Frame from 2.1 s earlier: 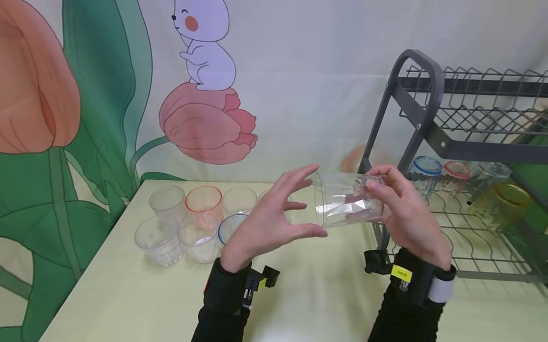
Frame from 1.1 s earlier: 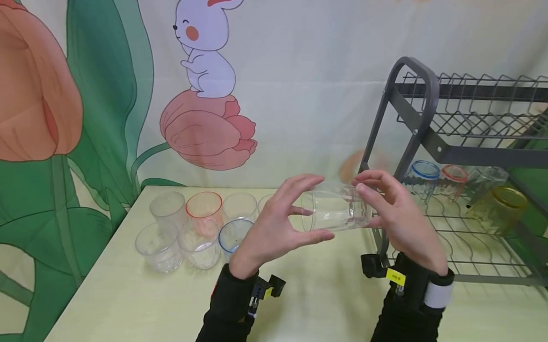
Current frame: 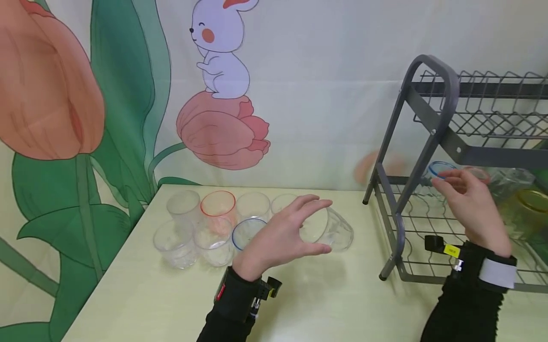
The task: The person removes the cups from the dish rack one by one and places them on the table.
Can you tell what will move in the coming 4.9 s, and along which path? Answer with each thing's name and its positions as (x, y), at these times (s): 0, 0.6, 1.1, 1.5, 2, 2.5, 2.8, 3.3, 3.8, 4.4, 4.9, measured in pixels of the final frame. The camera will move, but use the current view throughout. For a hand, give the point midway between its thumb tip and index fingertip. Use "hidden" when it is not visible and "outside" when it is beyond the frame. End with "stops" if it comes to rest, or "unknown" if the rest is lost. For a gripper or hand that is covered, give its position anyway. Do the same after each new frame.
clear plastic cup: (328, 228) (301, 234) (297, 236) (295, 238) (298, 241) (297, 244) (297, 245) (297, 245) (291, 248) stops
blue-tinted plastic cup: (436, 179) (436, 179) (436, 179) (430, 177) (429, 176) (425, 176) (427, 176) (433, 181) (451, 188) (446, 208) (387, 216)
left hand: (318, 220) (304, 227) (297, 231) (295, 233) (296, 236) (294, 237) (295, 237) (296, 236) (302, 232) (311, 225) (323, 220)
right hand: (413, 175) (417, 170) (413, 169) (410, 170) (402, 165) (403, 172) (405, 172) (412, 171) (434, 185) (434, 190) (390, 206)

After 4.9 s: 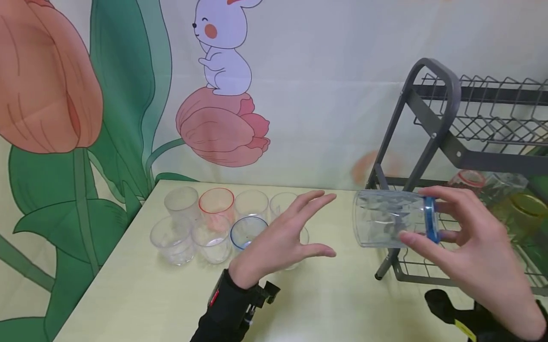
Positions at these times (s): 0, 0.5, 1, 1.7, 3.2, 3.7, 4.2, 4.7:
blue-tinted plastic cup: (395, 219) (340, 227) (334, 228) (311, 241) (181, 272) (174, 274) (170, 276) (169, 276)
small pink-tinted plastic cup: (466, 183) (466, 183) (466, 183) (466, 183) (455, 186) stops
left hand: (323, 220) (315, 218) (312, 218) (294, 232) (189, 259) (184, 264) (182, 264) (186, 266)
right hand: (389, 207) (342, 224) (334, 226) (354, 228) (420, 186) (424, 180) (426, 181) (424, 185)

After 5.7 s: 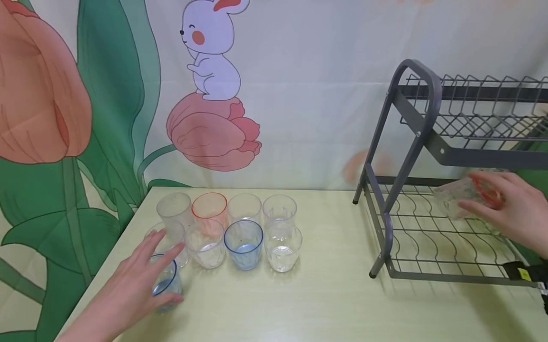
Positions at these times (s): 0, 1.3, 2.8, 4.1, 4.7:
small pink-tinted plastic cup: (467, 197) (396, 215) (332, 239) (264, 262) (230, 275)
left hand: (188, 261) (280, 237) (306, 238) (260, 255) (233, 266)
right hand: (437, 185) (381, 206) (325, 229) (377, 221) (428, 185)

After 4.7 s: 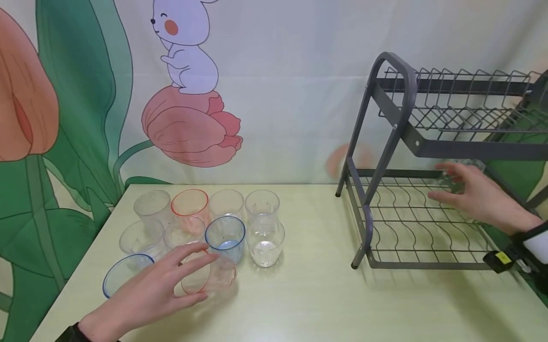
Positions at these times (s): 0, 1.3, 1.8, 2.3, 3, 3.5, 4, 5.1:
small pink-tinted plastic cup: (210, 276) (186, 279) (186, 280) (186, 278) (178, 275) (170, 272) stops
yellow-tinted plastic cup: hidden hidden hidden (480, 203) (458, 204) (427, 203) (393, 214) (330, 212)
left hand: (215, 265) (201, 265) (202, 263) (202, 265) (231, 252) (269, 228) (292, 210) (301, 220)

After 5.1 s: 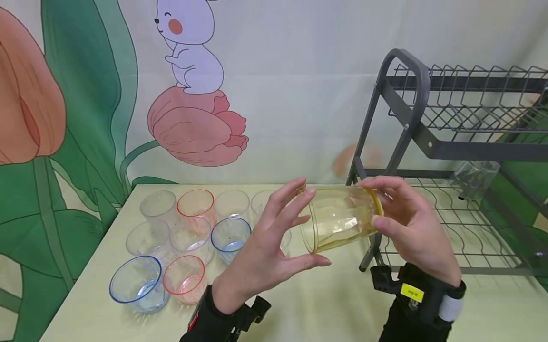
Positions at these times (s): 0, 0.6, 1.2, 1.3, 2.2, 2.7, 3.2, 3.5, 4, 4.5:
yellow-tinted plastic cup: (341, 218) (335, 227) (317, 233) (314, 234) (261, 261) (253, 269) (242, 273) (238, 274) (233, 277) (231, 278)
left hand: (310, 223) (306, 228) (298, 231) (297, 232) (260, 253) (255, 260) (248, 264) (246, 264) (245, 266) (243, 267)
right hand: (349, 197) (344, 206) (345, 215) (349, 215) (404, 213) (406, 201) (408, 197) (414, 194) (413, 191) (422, 180)

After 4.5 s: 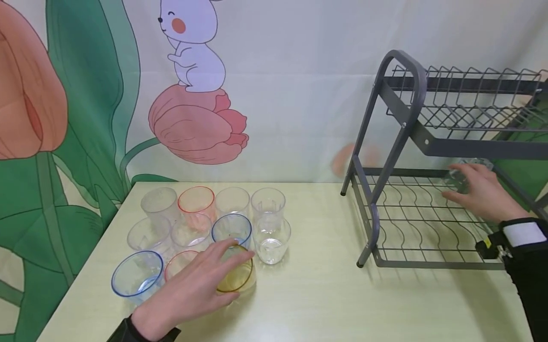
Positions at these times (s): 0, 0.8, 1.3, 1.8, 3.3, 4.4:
clear gray-tinted faceted cup: (466, 175) (464, 174) (461, 173) (461, 177) (454, 179) (450, 198)
left hand: (245, 263) (242, 264) (240, 264) (245, 272) (267, 259) (282, 238)
right hand: (418, 178) (434, 167) (434, 162) (439, 166) (433, 168) (426, 179)

